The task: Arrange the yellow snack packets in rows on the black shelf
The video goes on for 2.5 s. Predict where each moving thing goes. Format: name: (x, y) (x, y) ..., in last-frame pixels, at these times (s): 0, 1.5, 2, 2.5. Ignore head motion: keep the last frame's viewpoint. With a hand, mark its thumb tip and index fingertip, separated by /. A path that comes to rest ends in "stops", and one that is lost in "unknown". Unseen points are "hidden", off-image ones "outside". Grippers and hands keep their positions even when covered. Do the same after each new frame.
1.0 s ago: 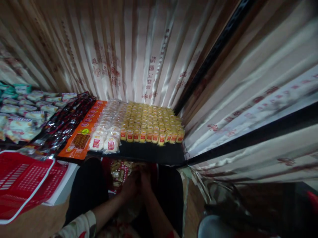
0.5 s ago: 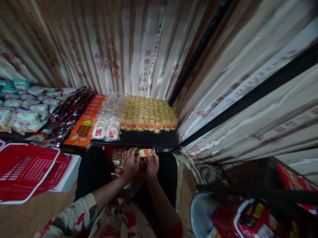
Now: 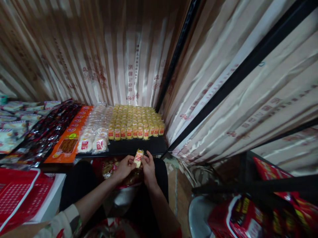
yellow snack packet with red label: (139, 158) (161, 131) stops
left hand: (136, 164)/(136, 161) (163, 133)/(163, 130) (164, 132)/(164, 129) (162, 135)/(164, 135)
right hand: (142, 157)/(147, 151) (159, 145)/(163, 136) (160, 141)/(165, 133) unknown

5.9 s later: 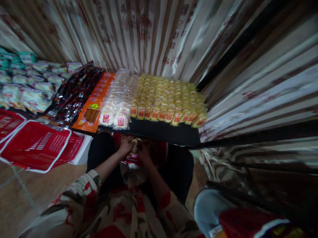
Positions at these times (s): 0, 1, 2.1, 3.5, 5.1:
yellow snack packet with red label: (135, 143) (153, 148) (191, 123) (194, 119) (192, 120)
right hand: (139, 147)/(136, 143) (161, 146)/(157, 144) (189, 136)/(192, 127) (187, 131)/(192, 123) unknown

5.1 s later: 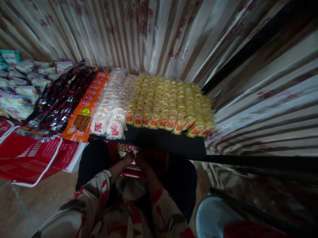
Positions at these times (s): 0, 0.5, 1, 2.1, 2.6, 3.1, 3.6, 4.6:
yellow snack packet with red label: hidden hidden (133, 153) (152, 151) (173, 131) (177, 127) (180, 126) (182, 123)

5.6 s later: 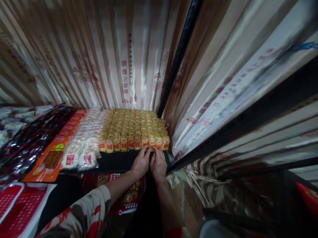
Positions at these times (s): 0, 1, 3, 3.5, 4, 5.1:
yellow snack packet with red label: hidden hidden hidden hidden (114, 184) (138, 159)
left hand: (147, 157)/(151, 147) (146, 159)/(153, 148) (126, 183)/(126, 182) unknown

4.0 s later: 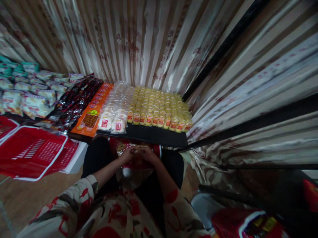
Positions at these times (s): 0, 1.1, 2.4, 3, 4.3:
yellow snack packet with red label: (137, 150) (163, 134) (169, 129) (163, 123) (162, 123)
right hand: (139, 152)/(137, 154) (166, 140)/(165, 135) (171, 136)/(171, 132) (164, 135)/(164, 127) (163, 134)/(163, 126)

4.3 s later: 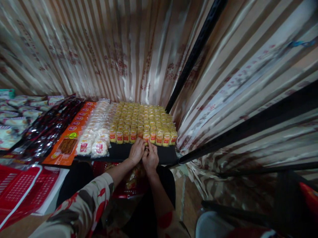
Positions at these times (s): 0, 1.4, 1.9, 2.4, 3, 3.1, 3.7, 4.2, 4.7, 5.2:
yellow snack packet with red label: hidden hidden hidden (122, 173) (125, 174) (126, 172) (137, 158) (154, 149) (154, 140) (154, 140)

